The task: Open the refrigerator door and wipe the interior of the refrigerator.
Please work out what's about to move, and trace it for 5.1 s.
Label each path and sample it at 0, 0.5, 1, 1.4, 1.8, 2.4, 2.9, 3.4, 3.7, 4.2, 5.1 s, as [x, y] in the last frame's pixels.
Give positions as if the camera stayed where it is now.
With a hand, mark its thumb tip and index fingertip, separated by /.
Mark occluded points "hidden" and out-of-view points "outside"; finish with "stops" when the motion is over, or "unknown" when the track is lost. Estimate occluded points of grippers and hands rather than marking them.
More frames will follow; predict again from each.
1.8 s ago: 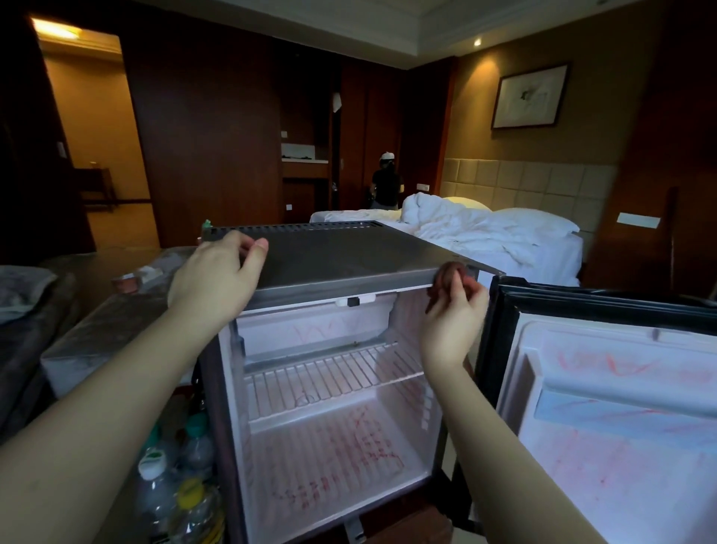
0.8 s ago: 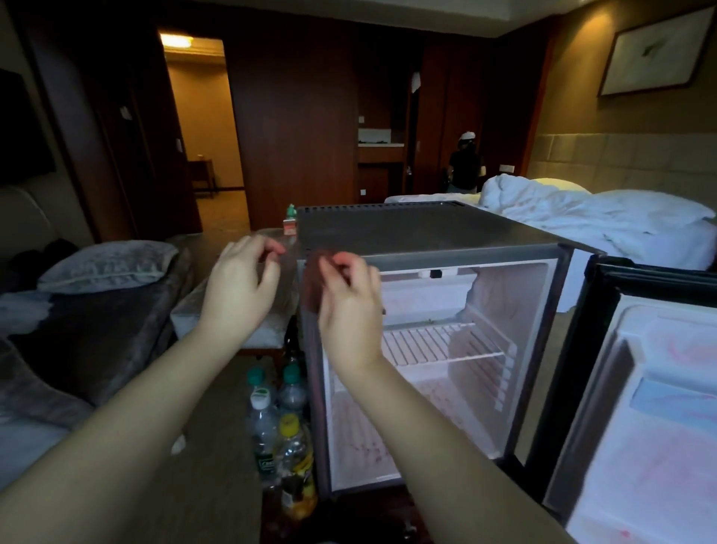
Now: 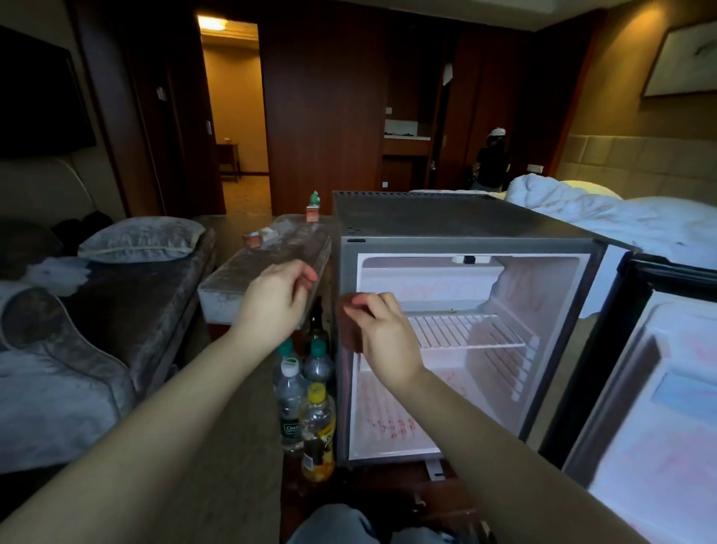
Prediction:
brown cleaning cloth: [351, 325] [346, 333] [362, 372] [369, 417] [369, 446] [344, 349] [336, 346] [345, 390] [343, 435] [344, 474] [327, 483]
left hand: [296, 285]/[313, 278] [300, 288]/[314, 282] [285, 350]/[294, 342] [355, 387]/[353, 358] [334, 396]/[333, 405] [297, 390]/[304, 391] [308, 370]/[320, 365] [313, 385]/[322, 381] [308, 413]/[313, 408] [332, 431]/[298, 407] [326, 429]/[292, 409]
right hand: [358, 324]/[349, 305] [356, 322]/[352, 305] [376, 356]/[364, 345] [394, 402]/[375, 388] [398, 448]/[407, 414] [363, 319]/[357, 305] [333, 334]/[351, 317] [359, 379]/[352, 361] [356, 431]/[347, 415] [350, 478]/[343, 463] [336, 492]/[331, 467]

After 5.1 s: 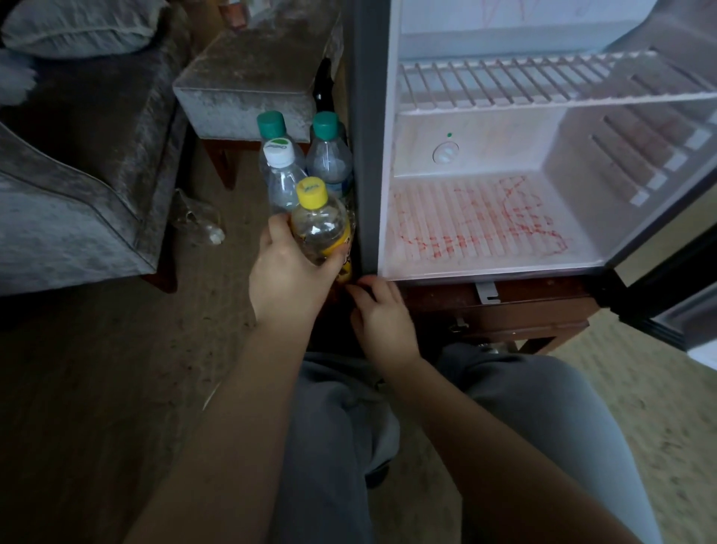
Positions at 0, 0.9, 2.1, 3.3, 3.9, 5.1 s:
brown cleaning cloth: [350, 305] [411, 298] [495, 288] [599, 269] [572, 272] [370, 250]
left hand: [344, 242]/[291, 216] [357, 236]/[346, 240] [437, 277]/[436, 268] [510, 278]/[509, 275] [484, 266]/[481, 266] [337, 281]/[340, 275]
right hand: [361, 314]/[355, 288] [420, 300]/[412, 283] [508, 291]/[495, 278] [603, 278]/[628, 258] [573, 279]/[583, 266] [392, 243]/[381, 222]

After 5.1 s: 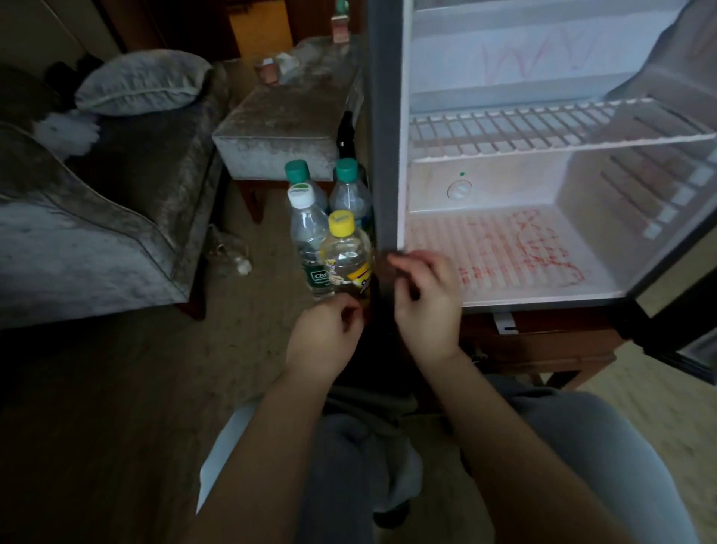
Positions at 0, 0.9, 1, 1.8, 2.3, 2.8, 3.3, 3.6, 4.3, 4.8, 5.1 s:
brown cleaning cloth: [388, 283] [615, 296] [622, 292] [644, 281] outside outside outside outside outside outside outside
left hand: [357, 311]/[360, 305] [550, 328]/[548, 330] [560, 327]/[558, 328] [555, 284]/[555, 282] [626, 257]/[632, 252] [685, 128]/[686, 123] [660, 125]/[668, 120] [696, 139]/[688, 146] [631, 35]/[634, 55] outside outside
right hand: [409, 276]/[398, 257] [594, 304]/[647, 298] [600, 290]/[653, 294] [641, 288]/[679, 272] outside outside outside outside outside outside outside

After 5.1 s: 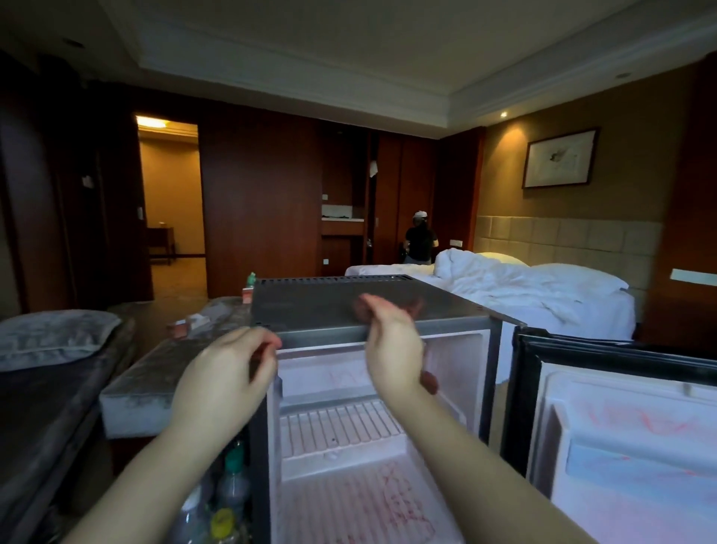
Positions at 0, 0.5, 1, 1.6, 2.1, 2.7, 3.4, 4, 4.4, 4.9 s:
brown cleaning cloth: [370, 311] [258, 349] [325, 425] outside outside outside outside outside outside outside
mini refrigerator door: [622, 449] [622, 449] [622, 449] [622, 449] [702, 510] outside outside [702, 540] outside outside
left hand: [271, 354]/[280, 347] [208, 362]/[211, 350] [252, 421]/[256, 415] [466, 530]/[477, 517] [618, 492]/[607, 449] [606, 494]/[589, 463] [620, 489]/[599, 462] [626, 482]/[599, 457] [601, 483]/[588, 464] [602, 492]/[587, 463]
right hand: [378, 320]/[363, 295] [259, 381]/[235, 355] [332, 389]/[309, 362] outside outside outside outside outside outside outside/[709, 529]

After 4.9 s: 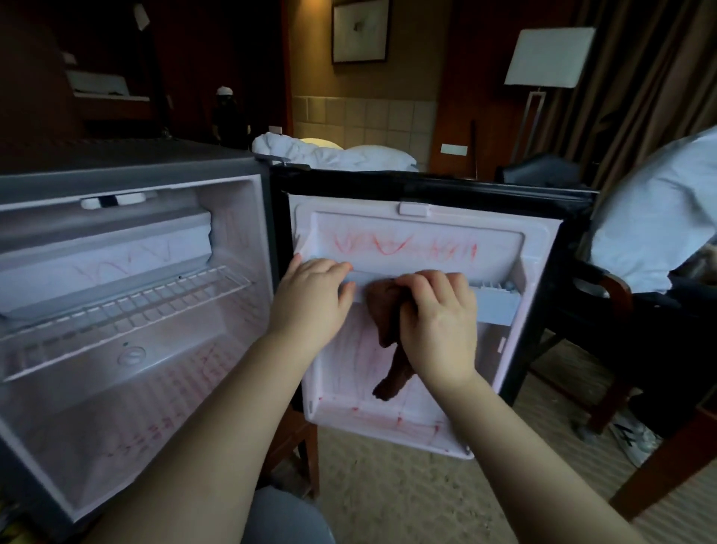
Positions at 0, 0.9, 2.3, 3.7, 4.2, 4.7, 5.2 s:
brown cleaning cloth: [389, 323] [433, 301] [310, 323] [472, 308] [320, 328] [457, 306] [432, 290]
mini refrigerator door: [414, 308] [419, 293] [415, 291] [405, 286] [412, 283] [407, 282] [414, 282]
left hand: [347, 284]/[343, 270] [346, 279]/[353, 258] [291, 267]/[326, 252] [294, 278]/[323, 260] [302, 275]/[326, 264] [295, 279]/[327, 262] [320, 286]/[328, 267]
right hand: [418, 299]/[407, 282] [472, 287]/[455, 266] [322, 302]/[309, 291] [508, 292]/[492, 273] [328, 293]/[318, 281] [486, 293]/[470, 273] [463, 275]/[457, 256]

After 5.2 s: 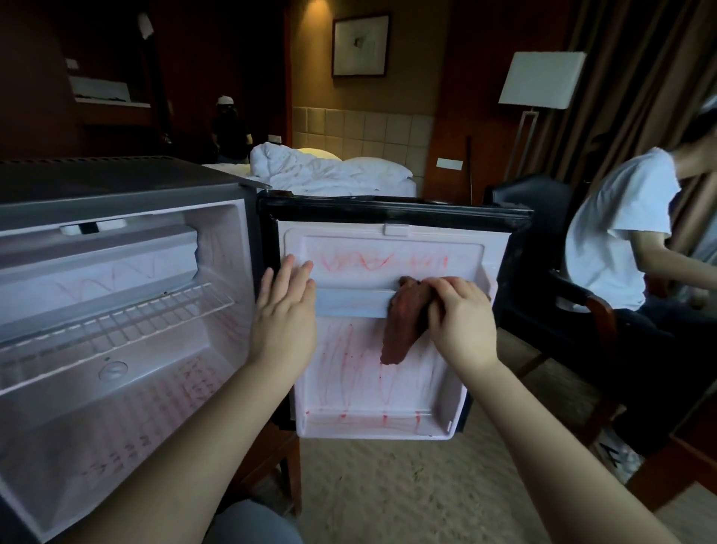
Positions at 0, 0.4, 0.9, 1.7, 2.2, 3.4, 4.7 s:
brown cleaning cloth: [407, 317] [382, 314] [413, 318] [401, 321] [421, 321] [409, 327] [318, 317]
left hand: [295, 312]/[306, 292] [333, 306]/[356, 286] [336, 306]/[357, 285] [331, 313]/[356, 288] [333, 313]/[355, 288] [328, 319]/[351, 289] [281, 317]/[293, 295]
right hand: [436, 303]/[431, 284] [381, 322]/[405, 303] [413, 313]/[431, 301] [406, 323]/[424, 304] [428, 317]/[432, 296] [406, 317]/[425, 297] [323, 313]/[330, 299]

